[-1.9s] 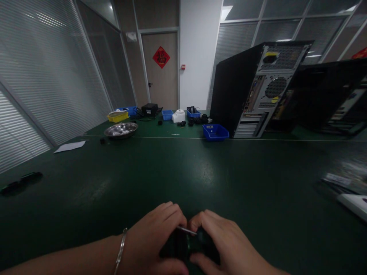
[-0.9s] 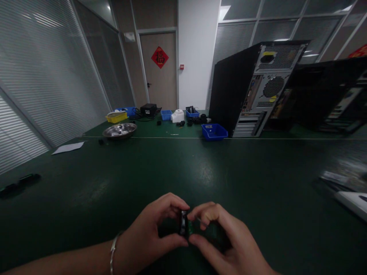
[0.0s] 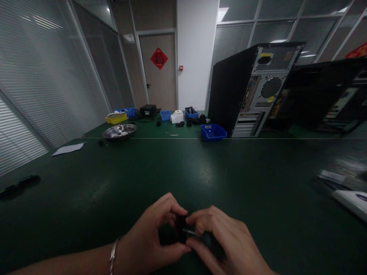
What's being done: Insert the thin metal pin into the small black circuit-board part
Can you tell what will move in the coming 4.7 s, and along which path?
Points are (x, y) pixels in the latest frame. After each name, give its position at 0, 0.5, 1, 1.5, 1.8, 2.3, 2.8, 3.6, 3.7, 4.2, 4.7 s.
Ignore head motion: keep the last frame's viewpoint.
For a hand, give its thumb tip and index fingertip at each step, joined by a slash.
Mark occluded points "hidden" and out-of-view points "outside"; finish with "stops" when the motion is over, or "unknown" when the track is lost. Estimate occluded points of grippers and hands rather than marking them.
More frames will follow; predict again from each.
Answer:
green-black handled screwdriver: (203, 237) (202, 245) (203, 249) (210, 236) (212, 235) (210, 217) (201, 222) (203, 220) (203, 220) (204, 219) (200, 232)
small black plastic housing: (181, 228) (182, 227) (186, 221) (140, 158) (121, 153) (153, 170) (173, 211) (174, 221) (175, 221) (174, 214) (175, 217)
small green circuit board: hidden hidden hidden hidden hidden hidden (173, 211) (176, 220) (176, 221) (174, 214) (175, 218)
left hand: (185, 249)/(186, 221) (190, 261)/(188, 220) (189, 239)/(194, 210) (141, 157)/(145, 149) (121, 153)/(125, 146) (154, 169)/(160, 163) (177, 220)/(185, 210) (179, 230)/(188, 216) (180, 233)/(191, 220) (179, 225)/(181, 213) (179, 229)/(183, 201)
right hand: (193, 238)/(197, 240) (195, 241)/(191, 240) (195, 246)/(192, 245) (204, 241)/(196, 237) (205, 240)/(195, 236) (200, 224)/(194, 213) (198, 230)/(183, 214) (197, 234)/(178, 220) (197, 234)/(178, 223) (199, 225)/(185, 210) (192, 236)/(180, 230)

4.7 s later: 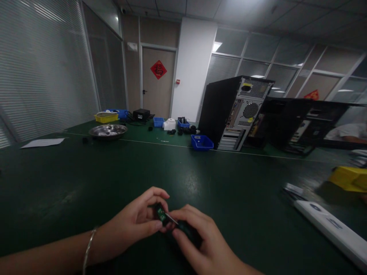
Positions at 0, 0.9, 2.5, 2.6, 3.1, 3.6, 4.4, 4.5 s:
green-black handled screwdriver: (185, 228) (190, 228) (196, 223) (194, 221) (188, 224) (187, 227) stops
small black plastic housing: (162, 214) (166, 205) hidden (163, 210) (164, 211) (164, 217) stops
small green circuit board: (162, 215) (164, 205) hidden (162, 210) (163, 210) (163, 211) stops
left hand: (165, 225)/(171, 200) (167, 203)/(171, 192) unknown
right hand: (177, 234)/(166, 226) (183, 234)/(172, 223) (187, 226)/(177, 213) (187, 225)/(179, 209) (184, 229)/(172, 217) (183, 231)/(171, 222) stops

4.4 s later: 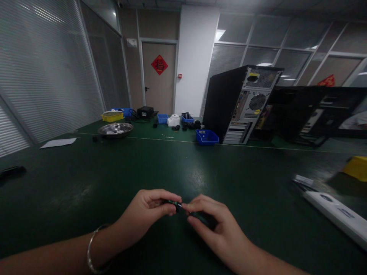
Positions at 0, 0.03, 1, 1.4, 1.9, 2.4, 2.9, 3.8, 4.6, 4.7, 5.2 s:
green-black handled screwdriver: (196, 215) (196, 215) (199, 213) (197, 220) (197, 216) (200, 220) (197, 231) (194, 236) (196, 235) (196, 235) (200, 218)
small black plastic housing: (174, 205) (173, 205) (175, 235) (172, 213) (174, 204) (174, 204) (175, 204) (176, 206) (176, 206) (176, 206) (180, 215)
small green circuit board: (173, 203) (173, 203) (189, 229) (189, 229) hidden hidden hidden hidden (184, 241) (185, 242) (185, 218)
left hand: (177, 209)/(181, 201) (177, 209)/(181, 201) outside/(182, 226) (174, 227)/(180, 207) (175, 221)/(178, 196) (176, 221)/(178, 196) (176, 221)/(179, 197) (178, 221)/(181, 198) (177, 224)/(181, 196) (177, 223)/(182, 197) (183, 234)/(186, 206)
right hand: (190, 219)/(180, 211) (189, 218)/(180, 210) (195, 219)/(187, 212) (201, 236)/(187, 225) (194, 229)/(188, 219) (196, 225)/(185, 218) (186, 242)/(179, 235) (201, 245)/(182, 242) (195, 253)/(179, 241) (194, 252)/(181, 241) (188, 225)/(187, 217)

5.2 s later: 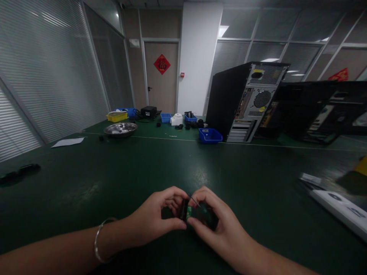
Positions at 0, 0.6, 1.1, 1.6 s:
small black plastic housing: (184, 210) (184, 211) (185, 210) (165, 169)
left hand: (187, 228)/(190, 202) (192, 233)/(190, 209) (193, 227)/(190, 204) (166, 169)/(170, 164)
right hand: (192, 219)/(192, 212) (192, 221)/(190, 214) (192, 219)/(188, 212) (195, 215)/(188, 190)

